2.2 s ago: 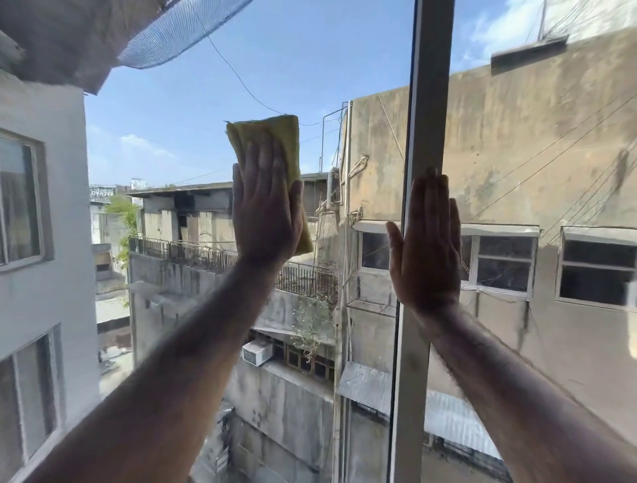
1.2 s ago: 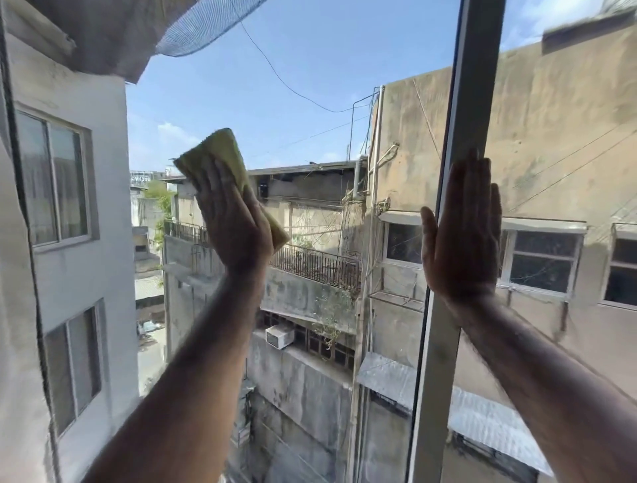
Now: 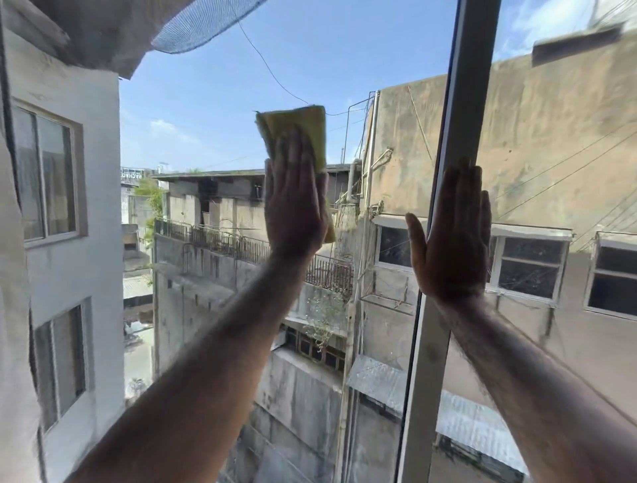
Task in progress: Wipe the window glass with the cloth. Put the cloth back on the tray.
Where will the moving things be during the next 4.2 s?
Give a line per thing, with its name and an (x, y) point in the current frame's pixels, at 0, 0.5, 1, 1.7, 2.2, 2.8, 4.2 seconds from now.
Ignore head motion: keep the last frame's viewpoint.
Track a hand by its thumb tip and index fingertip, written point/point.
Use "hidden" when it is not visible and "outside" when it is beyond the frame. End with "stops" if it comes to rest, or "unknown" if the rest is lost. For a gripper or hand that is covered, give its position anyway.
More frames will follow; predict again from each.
green folded cloth: (298, 171) (248, 167) (208, 211) (253, 149) (310, 221) (307, 225) outside
left hand: (314, 169)/(295, 137) (268, 164)/(242, 139) (223, 211)/(201, 181) (269, 147)/(247, 118) (309, 212)/(313, 187) (286, 182)/(300, 153) outside
right hand: (417, 209)/(462, 170) (416, 210)/(461, 171) (416, 208)/(462, 168) (416, 209)/(462, 170) (419, 209)/(463, 170) (415, 211)/(463, 171) outside

